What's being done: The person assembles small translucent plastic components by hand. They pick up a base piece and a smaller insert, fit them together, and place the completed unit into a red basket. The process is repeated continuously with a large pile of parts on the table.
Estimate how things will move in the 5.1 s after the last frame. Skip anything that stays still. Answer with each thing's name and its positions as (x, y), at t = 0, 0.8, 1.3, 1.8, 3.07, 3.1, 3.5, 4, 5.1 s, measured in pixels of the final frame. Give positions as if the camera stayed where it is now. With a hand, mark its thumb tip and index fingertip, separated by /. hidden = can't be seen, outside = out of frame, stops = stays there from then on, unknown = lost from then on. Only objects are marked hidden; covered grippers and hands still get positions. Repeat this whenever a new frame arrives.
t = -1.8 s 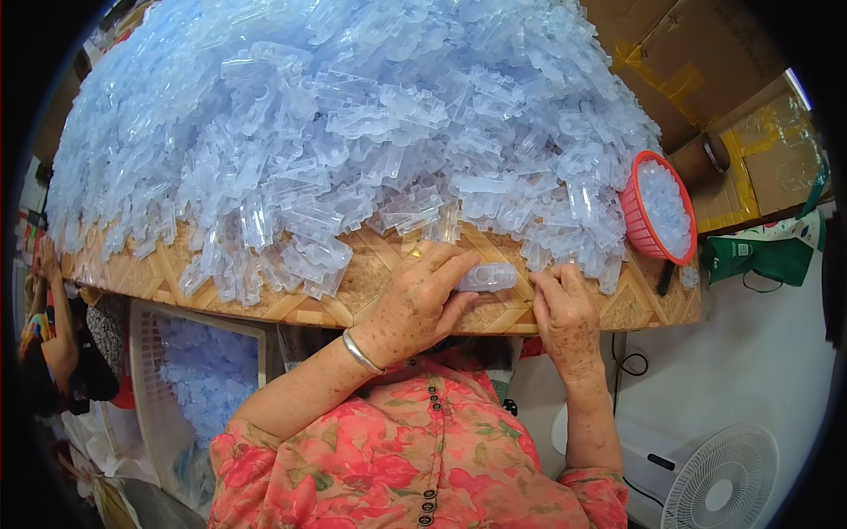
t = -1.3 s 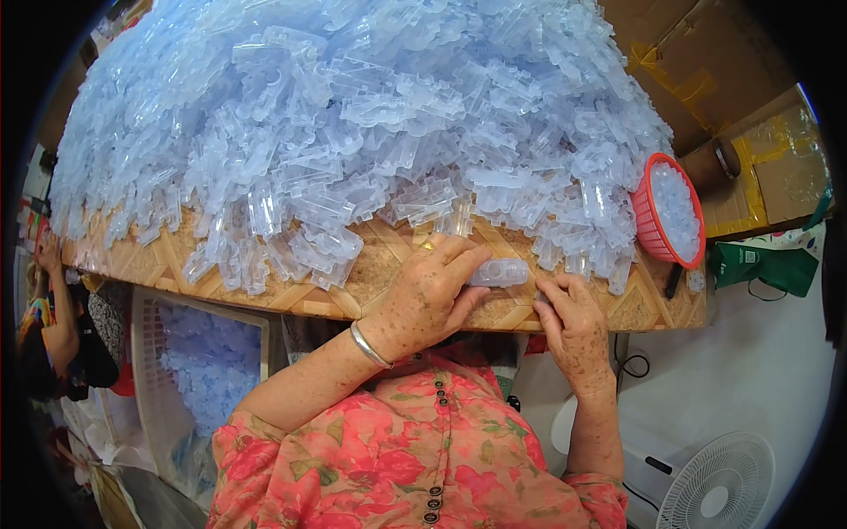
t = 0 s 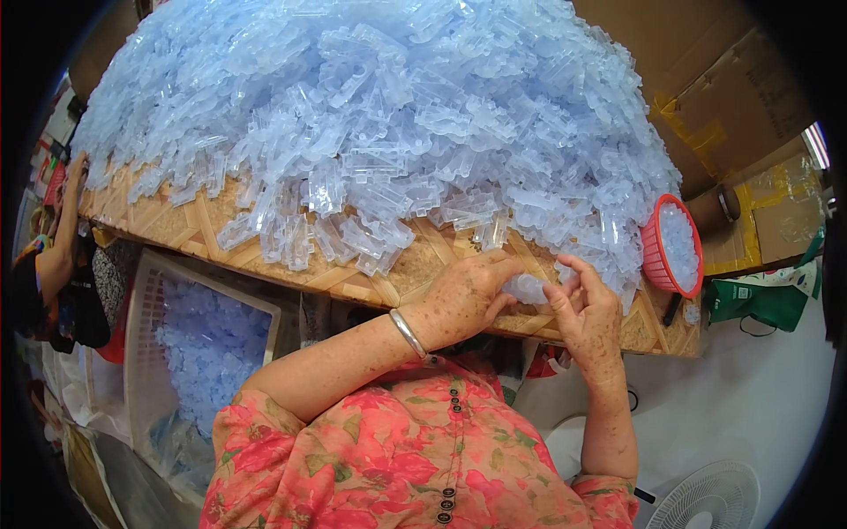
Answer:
translucent plastic shell half: hidden hidden hidden hidden hidden hidden (563, 219) (527, 255) (513, 266)
left hand: (512, 299)/(524, 269) (527, 292)/(529, 288) (522, 294)/(530, 286) (526, 287)/(531, 279) (137, 342)/(128, 312) (137, 346)/(126, 314) (461, 298)/(487, 253) (517, 252)/(534, 246) (495, 246)/(520, 245)
right hand: (545, 289)/(560, 262) (534, 281)/(523, 293) (523, 288)/(519, 296) (527, 274)/(519, 287) (563, 247)/(565, 233) (564, 238)/(567, 220) (563, 217)/(561, 202) (524, 283)/(536, 271) (598, 260)/(609, 241)

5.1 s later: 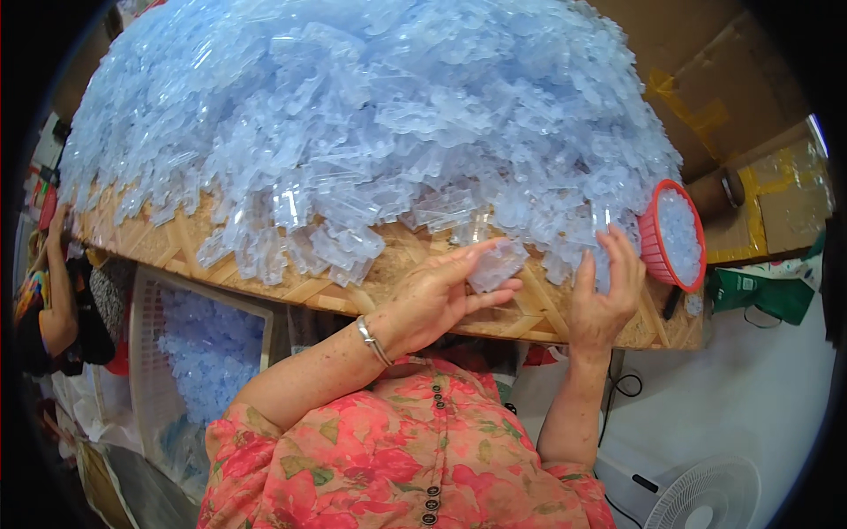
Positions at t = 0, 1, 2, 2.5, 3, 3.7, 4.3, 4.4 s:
translucent plastic shell half: (496, 266) (500, 264) (505, 264) (510, 273) (511, 275) (513, 270) (514, 278) (512, 278)
translucent plastic shell half: (601, 264) (554, 248) (514, 263) (519, 269) (520, 277) stops
left hand: (475, 247)/(504, 242) (487, 262)/(507, 236) (499, 268)/(510, 236) (497, 280)/(510, 249) (503, 283)/(515, 249) (504, 289)/(512, 245) (503, 295)/(512, 252) (501, 295)/(511, 250)
right hand: (591, 255)/(602, 235) (554, 267)/(570, 244) (515, 300)/(524, 286) (513, 298)/(527, 263) (493, 306)/(534, 243) (497, 301)/(539, 239) (493, 305)/(536, 246) unknown

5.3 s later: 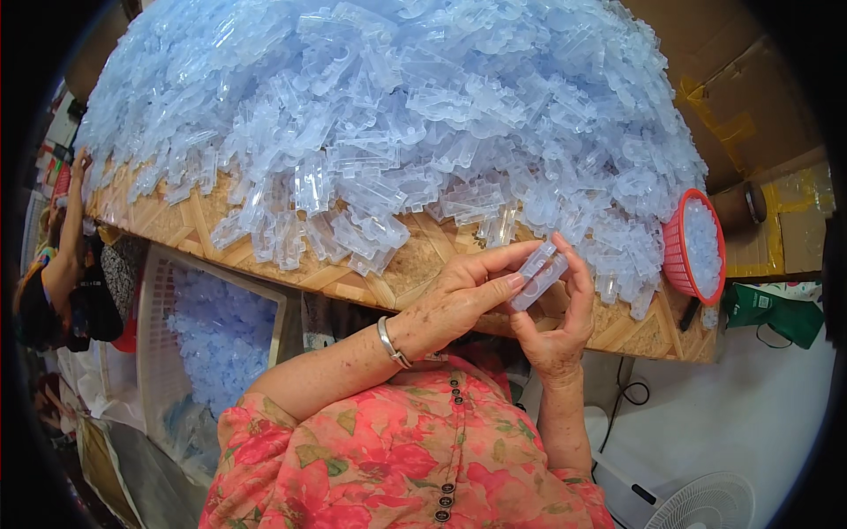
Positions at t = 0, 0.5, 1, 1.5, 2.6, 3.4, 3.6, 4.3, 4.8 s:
translucent plastic shell half: (533, 271) (532, 277) (542, 274) (543, 277) (523, 283) (525, 282) (524, 281) (514, 282) (527, 283)
translucent plastic shell half: (543, 282) (536, 280) (544, 277) (546, 279) (525, 286) (528, 285) (526, 284) (516, 285) (529, 286)
left hand: (521, 278)/(538, 247) (520, 280)/(541, 244) (529, 313)/(541, 241) (528, 301)/(549, 255) (504, 298)/(521, 261) (506, 301)/(523, 260) (507, 300)/(522, 258) (508, 299)/(520, 266) (511, 295)/(524, 259)
right hand: (511, 303)/(565, 246) (507, 299)/(559, 246) (500, 295)/(566, 250) (510, 290)/(567, 259) (690, 248)/(694, 253) (561, 314)/(559, 302) (562, 312)/(565, 294) (524, 292)/(525, 267) (525, 293)/(539, 256)

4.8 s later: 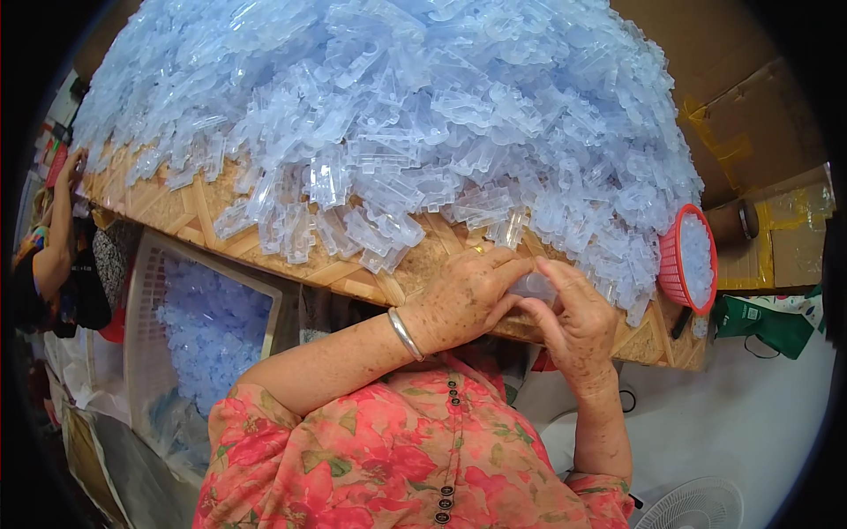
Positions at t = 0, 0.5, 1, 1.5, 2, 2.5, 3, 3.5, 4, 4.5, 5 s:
translucent plastic shell half: (532, 287) (527, 284) (531, 292) (535, 300) (415, 322) hidden hidden hidden hidden hidden hidden
translucent plastic shell half: (533, 290) (529, 287) (533, 295) (537, 302) (419, 324) hidden hidden hidden hidden hidden hidden
translucent plastic shell half: hidden hidden hidden hidden hidden hidden (429, 261) (496, 268) (494, 258) (530, 256) (517, 255)
left hand: (515, 298)/(530, 264) (534, 297)/(532, 265) (534, 290)/(541, 279) (528, 292)/(542, 278) (407, 323)/(415, 308) (363, 306)/(347, 267) (424, 294)/(412, 278) (481, 286)/(495, 263) (476, 274)/(494, 234) (515, 282)/(520, 223) (522, 281)/(523, 236)
right hand: (529, 297)/(545, 261) (540, 287)/(541, 281) (539, 286)/(534, 285) (536, 287)/(535, 287) (545, 290)/(540, 265) (540, 296)/(532, 279) (514, 301)/(512, 280) (511, 281)/(514, 255) (496, 273)/(508, 247) (534, 283)/(539, 271) (570, 255)/(581, 233)

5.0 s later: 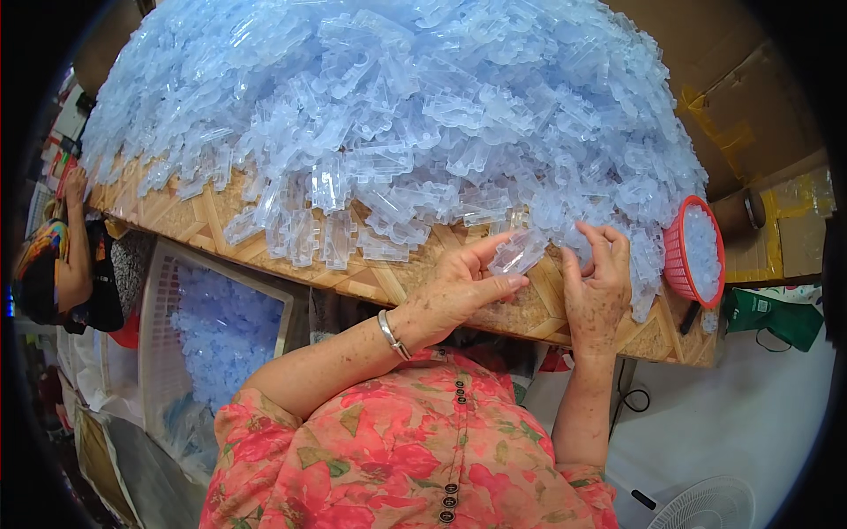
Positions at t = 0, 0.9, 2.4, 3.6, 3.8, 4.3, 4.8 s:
translucent plastic shell half: (517, 253) (520, 265) (394, 225) hidden hidden hidden hidden
translucent plastic shell half: hidden hidden (458, 221) (497, 274) (492, 266) (500, 261) (518, 253)
translucent plastic shell half: hidden hidden hidden hidden hidden (602, 264) (557, 289)
left hand: (522, 277)/(524, 233) (520, 291)/(529, 247) (401, 278)/(409, 245) (482, 263)/(508, 257) (473, 254)/(499, 249) (478, 249)/(507, 238) (505, 258)/(525, 225)
right hand: (573, 252)/(583, 229) (572, 274)/(587, 245) (495, 230)/(494, 205) (551, 272)/(558, 254) (595, 259)/(613, 239) (598, 259)/(607, 241) (580, 285)/(577, 266)

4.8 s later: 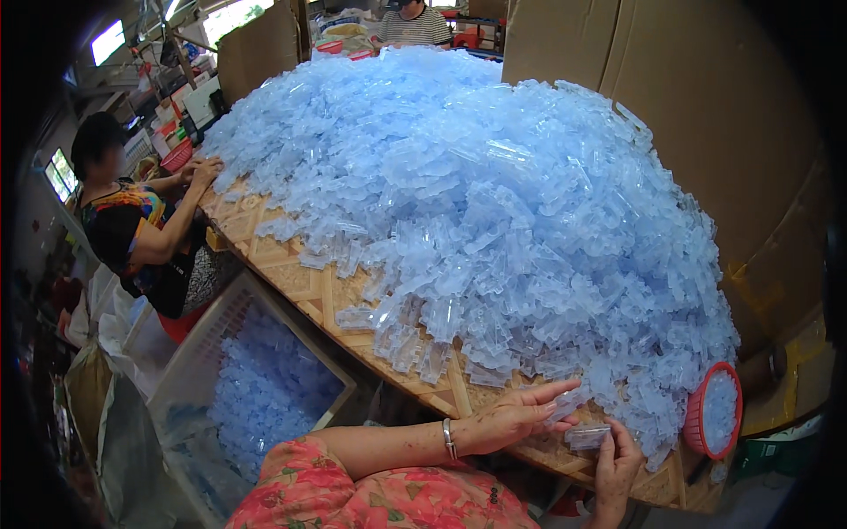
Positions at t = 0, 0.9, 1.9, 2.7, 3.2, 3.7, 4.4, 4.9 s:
translucent plastic shell half: (565, 403) (562, 402) (568, 412) (563, 421) (561, 418) (560, 418) (566, 430) (564, 439)
translucent plastic shell half: (588, 436) (584, 426) (581, 434) (570, 429) (609, 428) (603, 428) (609, 438) (572, 433)
left hand: (555, 405)/(576, 382) (550, 405)/(570, 380) (556, 414)/(575, 388) (550, 413)/(569, 402) (548, 407)/(567, 399) (547, 407)/(566, 401) (550, 438)/(569, 407) (560, 445)/(570, 430)
right hand: (607, 435)/(609, 420) (561, 442)/(606, 410) (558, 443)/(607, 405) (538, 446)/(597, 400) (630, 442)/(608, 409) (627, 440)/(599, 417) (637, 446)/(619, 425) (589, 440)/(583, 422)

